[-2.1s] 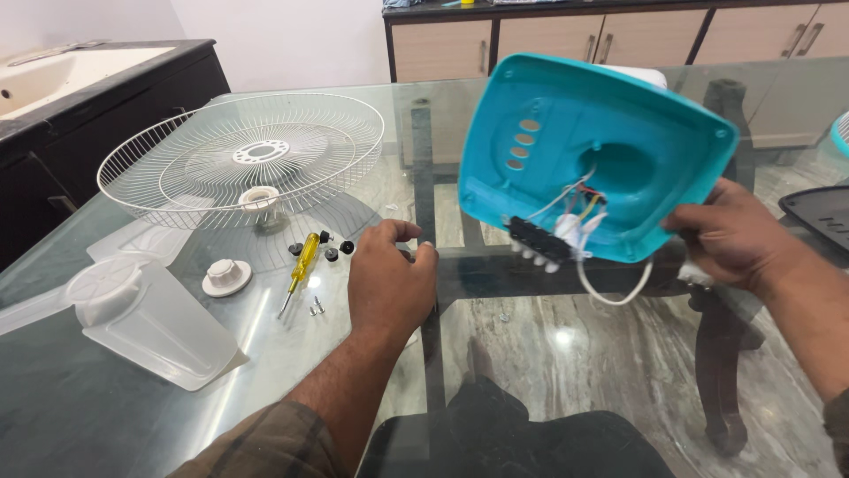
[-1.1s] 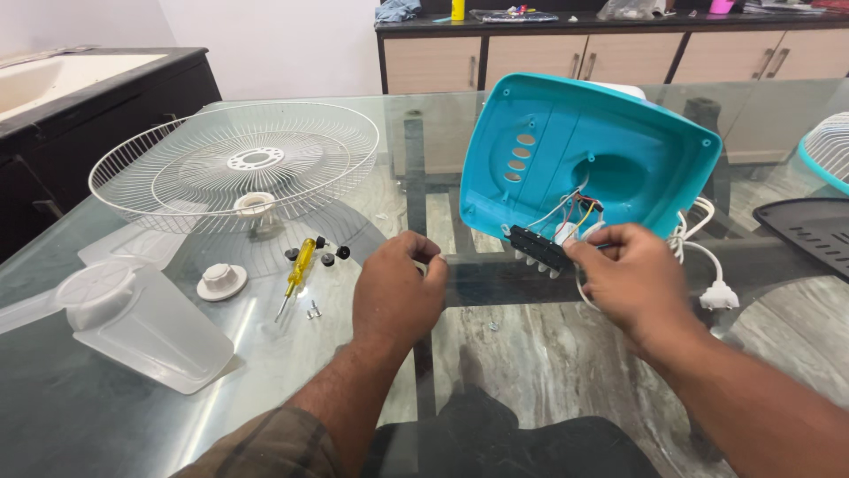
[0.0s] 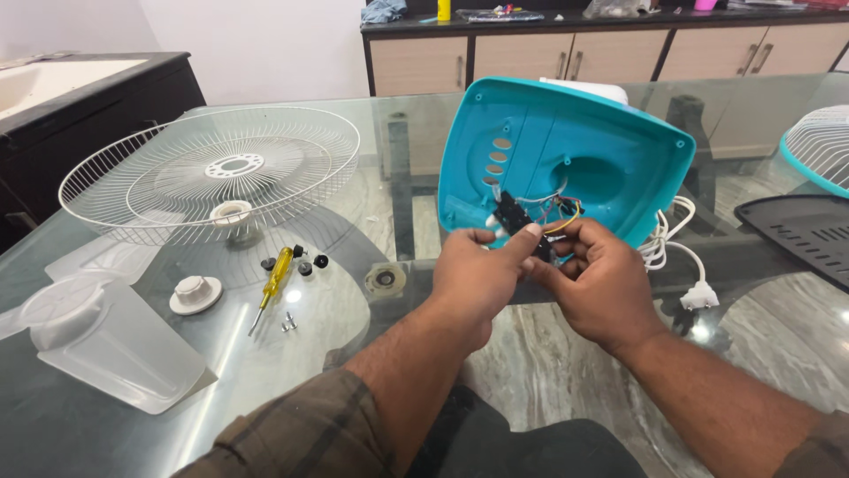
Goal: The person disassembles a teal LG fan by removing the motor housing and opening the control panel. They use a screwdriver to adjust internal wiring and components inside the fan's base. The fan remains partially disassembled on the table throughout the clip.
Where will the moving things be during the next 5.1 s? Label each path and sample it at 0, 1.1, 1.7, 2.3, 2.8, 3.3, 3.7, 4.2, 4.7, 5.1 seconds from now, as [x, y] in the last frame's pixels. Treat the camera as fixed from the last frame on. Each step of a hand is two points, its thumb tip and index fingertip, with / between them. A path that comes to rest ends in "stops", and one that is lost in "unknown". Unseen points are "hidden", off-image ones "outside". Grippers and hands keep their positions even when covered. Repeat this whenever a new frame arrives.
teal fan base with motor: [565, 166] [565, 166] [558, 155] [559, 162] [514, 169] [505, 177] [513, 182] stops
black push-button switch block: [521, 224] [498, 161] [490, 159] [489, 165] [459, 179] [455, 190] [465, 193] [463, 194] [457, 198] [463, 188]
left hand: [531, 230]/[496, 236] [491, 194]/[480, 168] [482, 189]/[432, 142] [483, 196]/[436, 171] [456, 216]/[403, 204] [455, 233]/[404, 212] [449, 262]/[406, 214] [448, 262]/[411, 226] [441, 250]/[399, 214] [485, 186]/[401, 146]
right hand: [526, 261]/[539, 235] [533, 245]/[533, 247] [553, 233]/[586, 225] [578, 237]/[674, 178] [539, 246]/[626, 163] [551, 238]/[601, 174] [558, 250]/[603, 202] [529, 290]/[535, 274] [520, 296]/[524, 276] [513, 309]/[519, 294]

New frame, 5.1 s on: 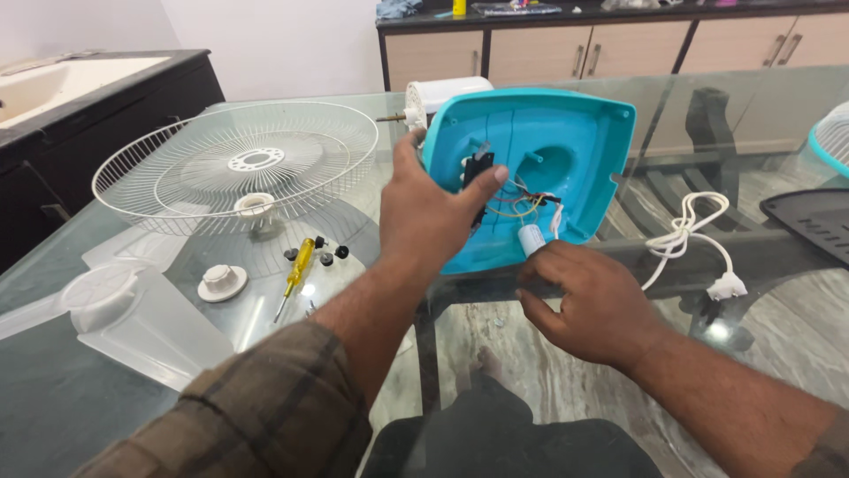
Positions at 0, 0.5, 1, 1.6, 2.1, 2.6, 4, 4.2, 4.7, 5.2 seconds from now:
small silver screw: [311, 306] [311, 306] [311, 306] [311, 306] [311, 306] [311, 306] hidden [454, 260] [459, 262] [505, 220]
left hand: [499, 177]/[417, 137] [500, 167]/[447, 139] [491, 165]/[446, 139] [427, 258]/[399, 230] [310, 327]/[297, 311] [309, 331]/[293, 319] [379, 314]/[378, 310] [444, 270]/[441, 267] [452, 266]/[451, 261] [386, 276]/[379, 260]
right hand: [524, 299]/[530, 285] [525, 297]/[530, 288] [527, 299]/[531, 289] [529, 305]/[535, 294] [521, 311]/[530, 297] [442, 337]/[427, 323] [441, 286]/[444, 284] [471, 249]/[464, 252] [469, 259]/[459, 264] [510, 224]/[509, 226]

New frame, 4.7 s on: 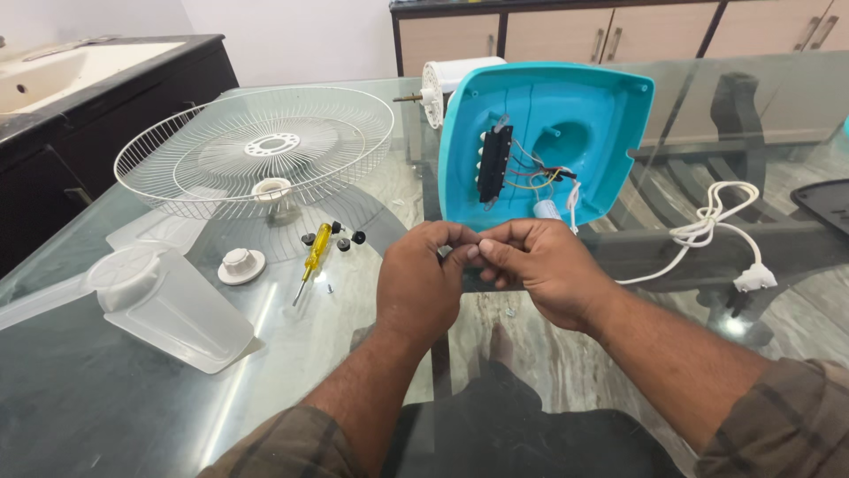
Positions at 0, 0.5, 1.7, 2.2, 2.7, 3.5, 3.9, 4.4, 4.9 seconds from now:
small silver screw: [478, 247] [524, 205] [504, 214] [509, 216] [498, 209] [495, 207] stops
left hand: [471, 250]/[470, 245] [404, 260]/[397, 245] [451, 226]/[395, 179] [490, 214]/[444, 176] [489, 214]/[463, 213] stops
right hand: [488, 244]/[477, 249] [530, 209]/[529, 211] [513, 221]/[508, 214] [515, 223]/[510, 216] [506, 216]/[504, 213] [499, 212]/[499, 212] stops

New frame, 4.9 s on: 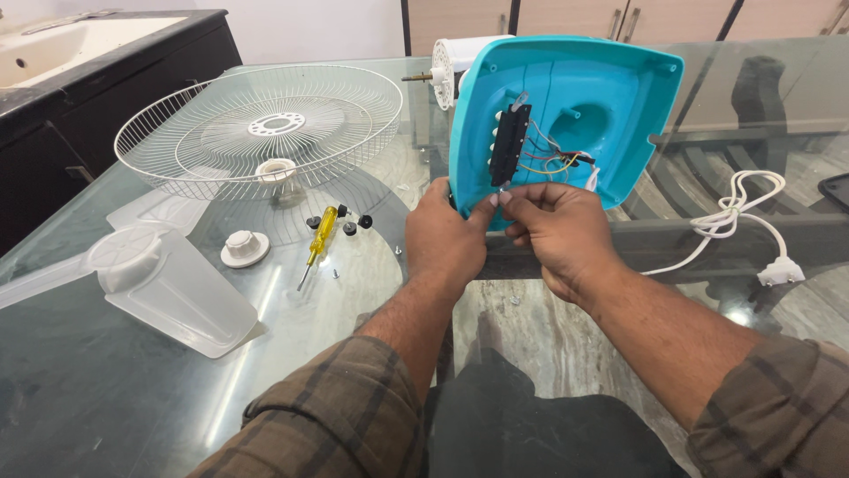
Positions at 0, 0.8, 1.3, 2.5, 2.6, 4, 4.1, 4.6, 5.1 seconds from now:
yellow screwdriver: [320, 239] [320, 239] hidden [344, 198] [382, 192] [519, 301] stops
left hand: [495, 196]/[469, 198] [490, 198]/[455, 181] [381, 214]/[360, 201] [324, 207]/[332, 191] [366, 195]/[376, 182] [497, 203]/[510, 200] [497, 205]/[500, 200] [506, 204]/[504, 198] [504, 199]/[499, 191]
right hand: [502, 198]/[503, 202] [502, 195]/[505, 201] [501, 195]/[506, 208] [499, 198]/[504, 210] [499, 198]/[505, 210] [506, 197]/[505, 202] [506, 198]/[506, 202] [509, 198]/[501, 200] [514, 225]/[511, 217]

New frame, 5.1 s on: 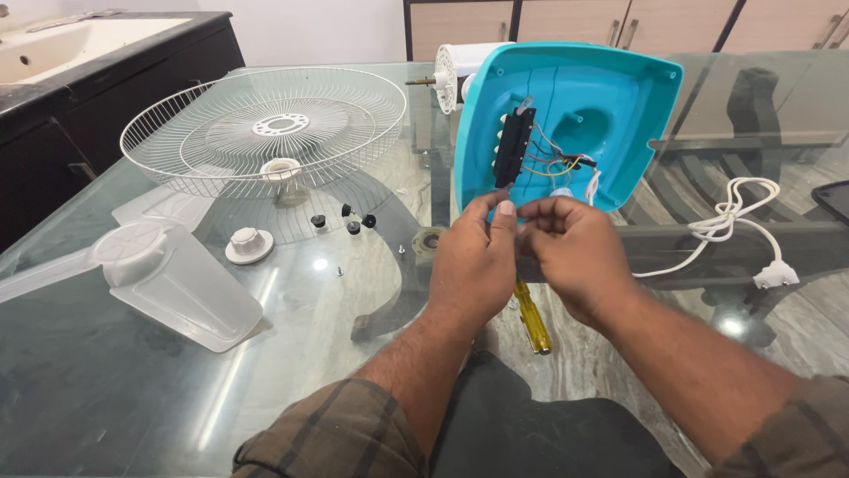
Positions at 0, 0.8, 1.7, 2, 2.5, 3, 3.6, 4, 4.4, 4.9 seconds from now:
yellow screwdriver: [524, 300] [557, 303] [530, 230] [536, 211] [540, 212] [541, 209] [539, 222] [541, 262] stops
left hand: [509, 202]/[505, 195] [490, 192]/[509, 203] [515, 201]/[527, 221] [546, 218]/[498, 196] [543, 218]/[498, 196] [544, 216]/[497, 197] [532, 207]/[528, 208] [511, 206]/[522, 233] [500, 203]/[512, 243] [496, 198]/[518, 225]
right hand: [518, 228]/[516, 220] [524, 259]/[534, 274] [546, 196]/[529, 200] [541, 198]/[525, 201] [544, 198]/[535, 202] [548, 194]/[534, 198] [548, 197]/[534, 200] [528, 216]/[524, 234] [522, 219]/[516, 237] [528, 219]/[515, 230]

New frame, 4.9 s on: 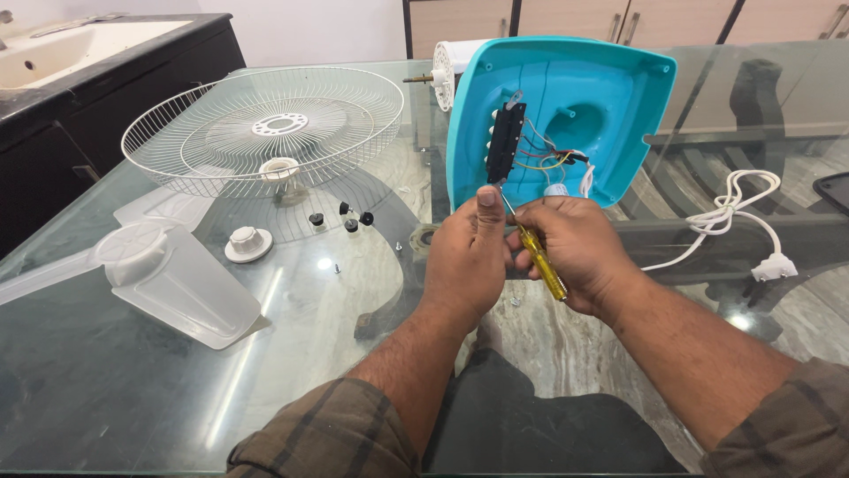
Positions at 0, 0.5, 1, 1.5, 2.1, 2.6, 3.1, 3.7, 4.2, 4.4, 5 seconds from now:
yellow screwdriver: [536, 251] [539, 250] [541, 254] [537, 257] [535, 256] [537, 263] [531, 263] [528, 258] [519, 260] [517, 257] [516, 254]
left hand: [488, 189]/[512, 217] [486, 189]/[514, 219] [488, 188]/[509, 228] [488, 189]/[508, 233] [488, 190]/[508, 233] [520, 225]/[491, 210] [560, 328]/[517, 256] [556, 307]/[534, 254] [545, 302]/[522, 255] [546, 299]/[516, 249] [551, 303]/[519, 259]
right hand: [523, 211]/[510, 222] [524, 210]/[511, 210] [515, 211]/[510, 223] [514, 213]/[499, 237] [511, 213]/[496, 236] [515, 213]/[493, 228] [511, 217]/[490, 228] [516, 207]/[498, 217] [516, 225]/[514, 222] [518, 228]/[515, 218] [521, 223]/[511, 225]

